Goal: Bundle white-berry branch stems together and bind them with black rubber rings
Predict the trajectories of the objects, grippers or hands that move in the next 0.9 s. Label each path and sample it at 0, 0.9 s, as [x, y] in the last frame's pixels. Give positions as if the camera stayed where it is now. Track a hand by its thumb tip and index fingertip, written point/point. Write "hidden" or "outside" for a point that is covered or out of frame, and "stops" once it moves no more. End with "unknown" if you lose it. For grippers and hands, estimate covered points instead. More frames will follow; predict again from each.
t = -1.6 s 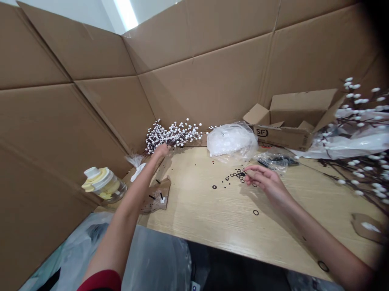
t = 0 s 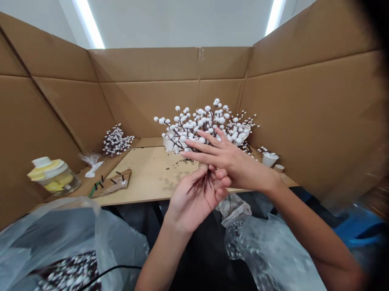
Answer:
large bunch of white-berry branches: [204, 133] [147, 147]
left hand: [207, 168]/[212, 171] [155, 164]/[157, 171]
right hand: [212, 168]/[184, 156] [179, 174]/[174, 168]

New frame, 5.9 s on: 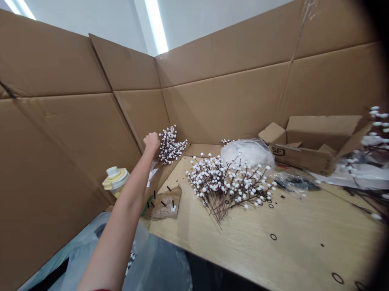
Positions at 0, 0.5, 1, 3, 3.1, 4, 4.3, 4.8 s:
small bundle of white-berry sprigs: [167, 135] [160, 107] [210, 134] outside outside outside outside outside
left hand: [160, 140]/[156, 140] [155, 126]/[153, 126] [199, 103]/[195, 105] [242, 275]/[243, 268] outside/[266, 282] outside outside outside

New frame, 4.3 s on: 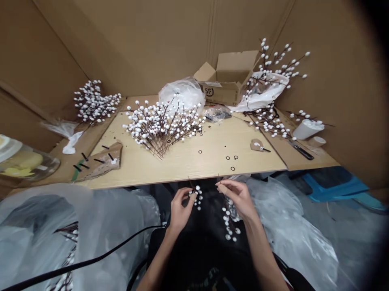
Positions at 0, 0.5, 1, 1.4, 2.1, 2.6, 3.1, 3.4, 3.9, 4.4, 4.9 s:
small bundle of white-berry sprigs: [198, 196] [197, 196] [206, 196] [202, 206] [200, 205] [201, 199] [197, 201] [196, 199] [187, 197] [185, 199] [186, 201]
white-berry sprig: [229, 218] [212, 212] hidden hidden hidden hidden hidden hidden hidden hidden hidden
left hand: [195, 194]/[193, 190] [197, 187]/[201, 183] [201, 187]/[210, 180] [194, 192]/[200, 172] [204, 181]/[212, 177] [204, 182]/[212, 176] [200, 190]/[208, 185] [199, 186]/[207, 182] [188, 186]/[196, 184] [180, 175]/[185, 173] [186, 179]/[189, 171]
right hand: [219, 188]/[217, 185] [203, 185]/[201, 180] [203, 178]/[201, 175] [197, 186]/[194, 185] [204, 188]/[201, 180] [204, 187]/[202, 181] [198, 191]/[194, 186] [197, 193]/[193, 182] [189, 192]/[183, 185] [184, 191]/[176, 186] [188, 186]/[179, 186]

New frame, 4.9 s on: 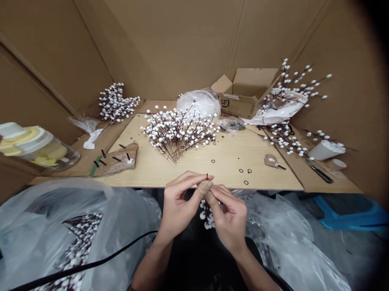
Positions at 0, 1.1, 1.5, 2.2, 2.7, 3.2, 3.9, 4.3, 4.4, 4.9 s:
small bundle of white-berry sprigs: [207, 210] [196, 217] [182, 217] [162, 210] [191, 216] [211, 213] [212, 210] [214, 222] [215, 222] [211, 218]
white-berry sprig: hidden hidden hidden [154, 82] [212, 219] [233, 228] [228, 223] hidden hidden hidden
left hand: [208, 187]/[214, 180] [191, 188]/[194, 183] [178, 192]/[180, 185] [160, 185]/[159, 180] [183, 185]/[185, 180] [202, 192]/[208, 187] [201, 187]/[205, 185] [199, 184]/[201, 184] stops
right hand: [207, 195]/[198, 193] [195, 198]/[185, 190] [177, 159]/[169, 160] [171, 46]/[168, 41] [200, 192]/[199, 187] [211, 195]/[213, 199] [204, 195]/[208, 189] [198, 199]/[200, 193] [201, 201]/[199, 196] [199, 202]/[200, 199]

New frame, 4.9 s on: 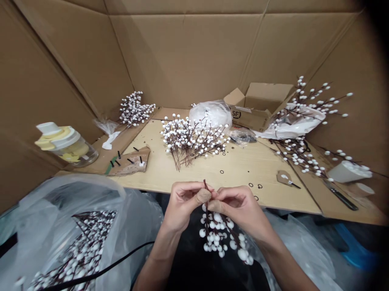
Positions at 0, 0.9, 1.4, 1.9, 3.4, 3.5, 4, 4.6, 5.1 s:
small bundle of white-berry sprigs: [220, 230] [202, 217] [196, 212] [179, 212] [223, 229] [226, 232] [226, 227] [221, 220] [221, 212]
left hand: [211, 193]/[213, 191] [204, 192]/[205, 187] [188, 196]/[191, 193] [174, 198]/[177, 194] [220, 208]/[228, 207] [221, 209]/[229, 207] [225, 205]/[232, 202] [223, 202]/[232, 198] [217, 197]/[224, 196]
right hand: [208, 212]/[209, 209] [208, 202]/[203, 207] [203, 196]/[196, 192] [184, 156]/[181, 158] [229, 221]/[225, 221] [233, 222]/[230, 221] [242, 221]/[238, 217] [233, 216]/[228, 212] [225, 209]/[228, 205]

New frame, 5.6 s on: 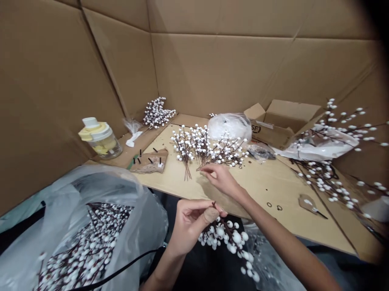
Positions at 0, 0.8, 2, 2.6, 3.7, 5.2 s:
small bundle of white-berry sprigs: [227, 237] [214, 227] [227, 223] [253, 227] [255, 233] [238, 229]
white-berry sprig: hidden [197, 127] [252, 244] hidden hidden hidden
left hand: [218, 209]/[224, 212] [206, 205]/[211, 206] [224, 206]/[230, 206] [248, 218]/[261, 217] [250, 225]/[264, 227] [224, 215]/[233, 221]
right hand: [204, 171]/[201, 173] [210, 113]/[207, 111] [249, 233]/[245, 223] [262, 236]/[260, 226] [249, 223]/[251, 225] [289, 239]/[258, 216]

